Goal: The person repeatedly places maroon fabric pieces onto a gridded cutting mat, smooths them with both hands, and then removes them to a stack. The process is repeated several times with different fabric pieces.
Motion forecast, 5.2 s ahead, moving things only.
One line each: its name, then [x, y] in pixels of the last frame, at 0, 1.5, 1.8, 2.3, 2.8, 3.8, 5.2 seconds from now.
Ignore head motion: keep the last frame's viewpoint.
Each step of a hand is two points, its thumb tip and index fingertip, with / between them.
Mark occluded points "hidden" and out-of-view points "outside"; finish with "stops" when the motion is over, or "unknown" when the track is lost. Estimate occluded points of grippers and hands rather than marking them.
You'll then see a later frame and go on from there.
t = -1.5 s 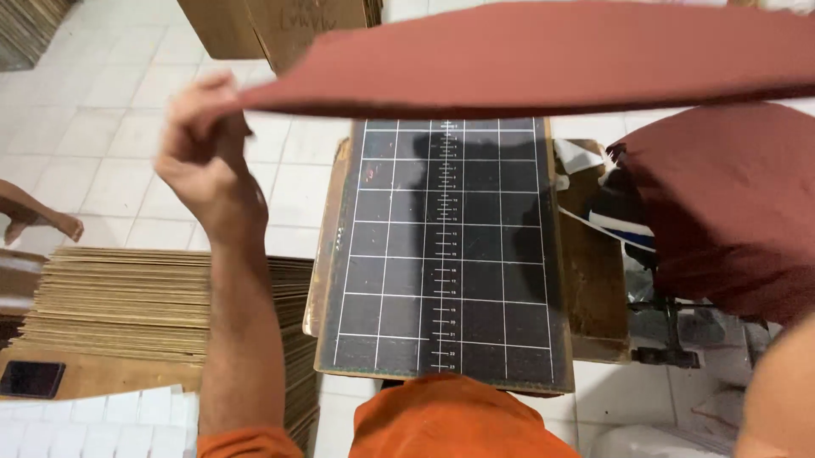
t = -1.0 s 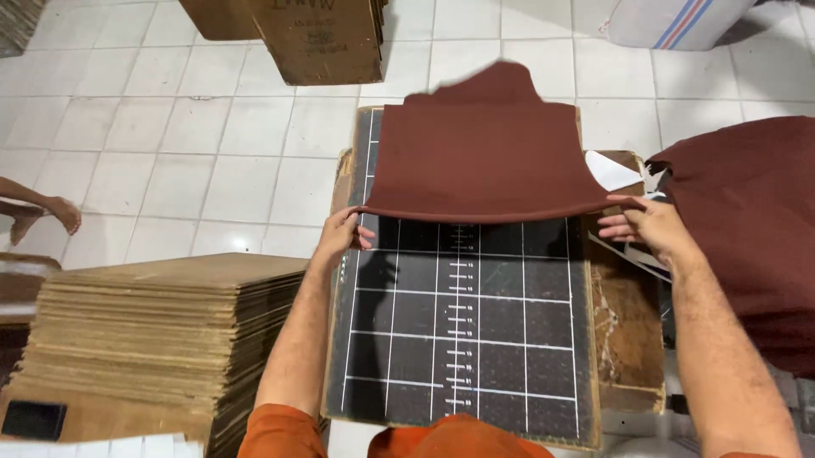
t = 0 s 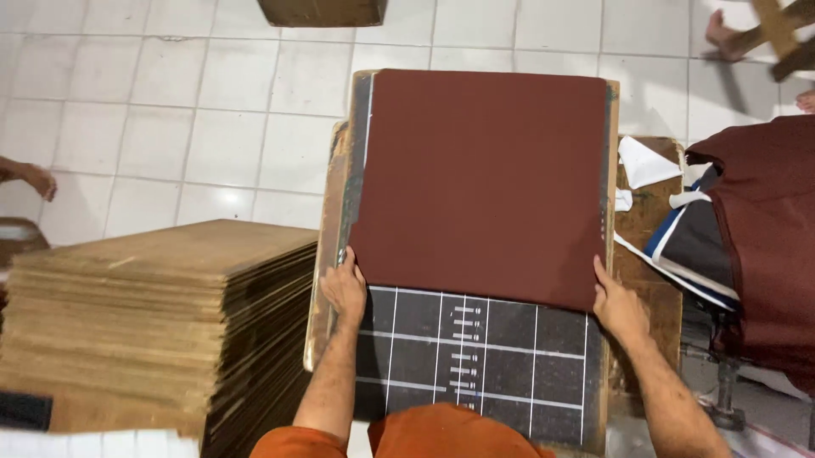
maroon fabric shirt panel: [481, 172] [471, 269] [470, 279] [468, 288] [467, 287] [471, 284] [475, 248]
left hand: [353, 267]/[350, 248] [335, 391]/[333, 365] [329, 407]/[318, 380] [327, 417]/[306, 398] [326, 423]/[306, 405] [436, 383]/[426, 351] [376, 130]/[372, 134]
right hand: [598, 287]/[593, 258] [588, 426]/[591, 391] [586, 436]/[617, 405] [578, 446]/[615, 424] [574, 454]/[605, 434] [523, 392]/[543, 362] [585, 135]/[590, 138]

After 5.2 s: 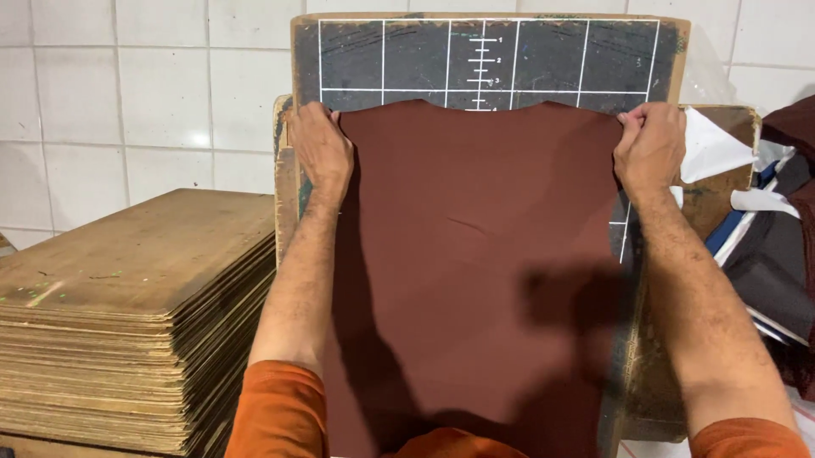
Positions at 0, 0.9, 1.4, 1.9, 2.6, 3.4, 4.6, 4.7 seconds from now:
black gridded board with yellow patch: [134, 248] [134, 248] [134, 248] [134, 248] [130, 253] [124, 231] [250, 151] [345, 157]
left hand: [335, 113]/[329, 122] [438, 162]/[417, 125] [399, 396]/[368, 368] [388, 438]/[356, 414] [152, 296]/[148, 294] [136, 262]/[144, 245] outside outside
right hand: [628, 113]/[635, 119] [553, 154]/[586, 113] [524, 436]/[564, 411] [531, 448]/[569, 425] [493, 440]/[523, 421] [375, 427]/[403, 405] [491, 348]/[484, 329] [543, 359]/[539, 381]

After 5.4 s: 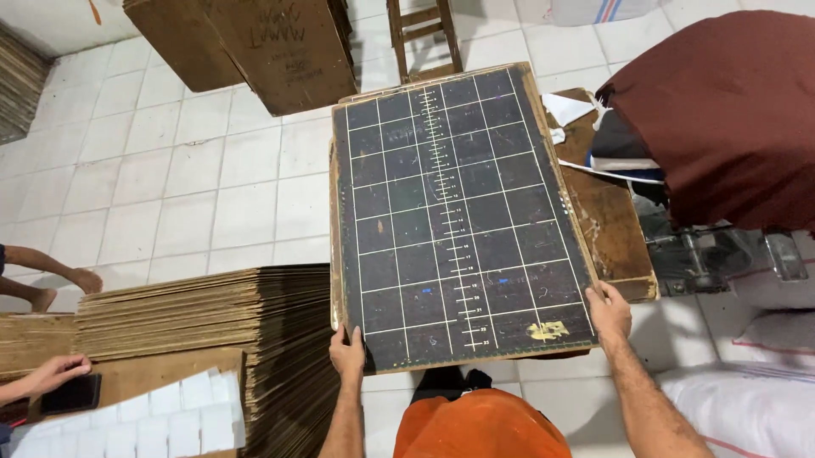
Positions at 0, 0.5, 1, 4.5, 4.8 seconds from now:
maroon fabric shirt panel: [719, 114] [719, 114] [719, 114] [491, 192] [506, 82]
left hand: [358, 324]/[340, 320] [358, 334]/[338, 322] [353, 335]/[336, 336] [272, 147]/[290, 149] [177, 122]/[202, 101]
right hand: [586, 288]/[596, 281] [590, 295]/[602, 282] [588, 295]/[592, 289] [723, 9]/[698, 23] unknown

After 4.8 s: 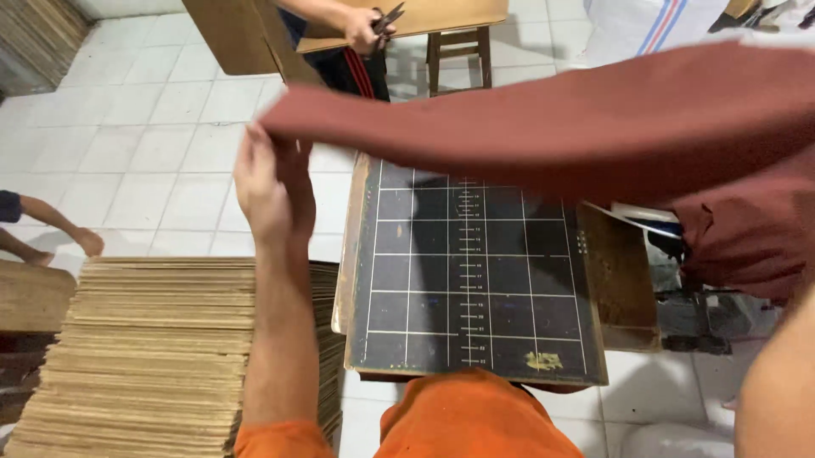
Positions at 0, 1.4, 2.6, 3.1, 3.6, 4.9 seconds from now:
maroon fabric shirt panel: [560, 134] [475, 149] [476, 224] [472, 230] [472, 241] [469, 264]
left hand: [257, 127]/[280, 110] [369, 176]/[373, 157] [364, 334]/[367, 310] [360, 345]/[365, 322] [359, 358]/[361, 335] [353, 386]/[333, 367]

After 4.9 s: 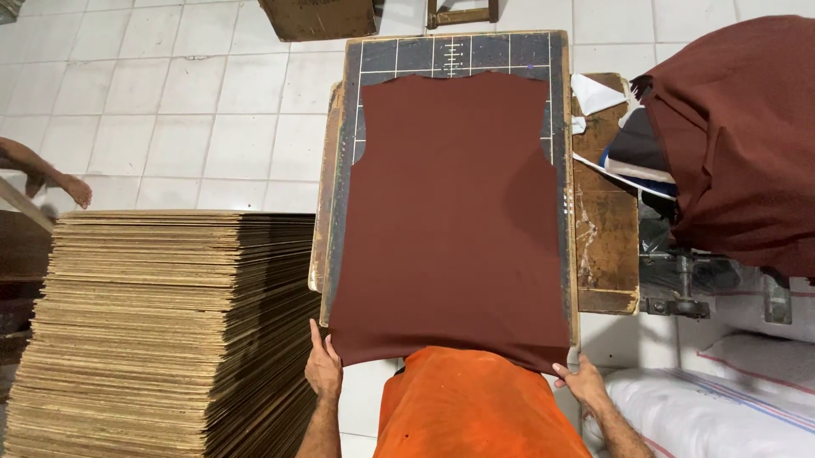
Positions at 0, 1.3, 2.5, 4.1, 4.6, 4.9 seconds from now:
black gridded board with red spot: [189, 212] [189, 212] [189, 212] [88, 106] [407, 180] [445, 188]
left hand: [330, 336]/[310, 319] [402, 239]/[381, 220] [306, 198]/[297, 186] outside [262, 305]/[269, 316] [320, 274]/[320, 281]
right hand: [554, 363]/[581, 354] [512, 282]/[516, 264] [506, 173]/[527, 146] [346, 262]/[348, 253] [538, 293]/[536, 304] [573, 282]/[571, 295]

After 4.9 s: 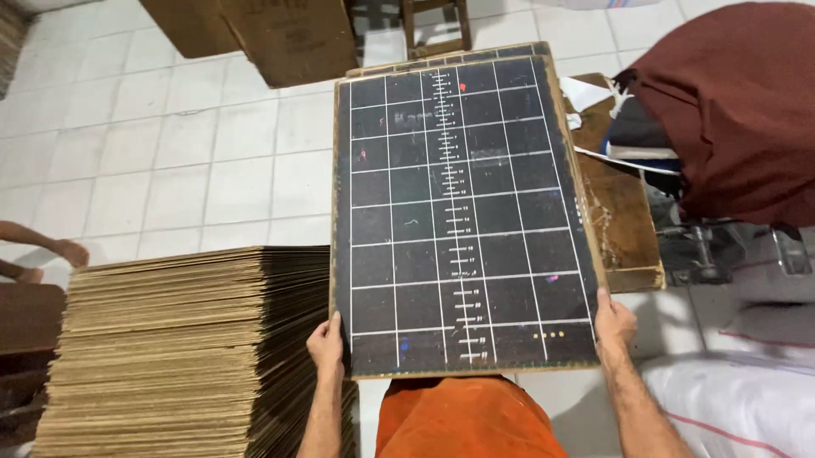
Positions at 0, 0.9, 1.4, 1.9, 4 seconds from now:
maroon fabric shirt panel: [736, 112] [736, 112] [736, 112] outside [511, 96]
black gridded board with red spot: [456, 210] [465, 219] [444, 203] [447, 207] [462, 242]
left hand: [337, 312]/[338, 319] [353, 336]/[335, 323] [399, 326]/[356, 324] [469, 355]/[436, 341] [62, 203]/[99, 211]
right hand: [602, 288]/[602, 304] [596, 320]/[613, 298] [690, 253]/[703, 259] [709, 253]/[711, 253] unknown

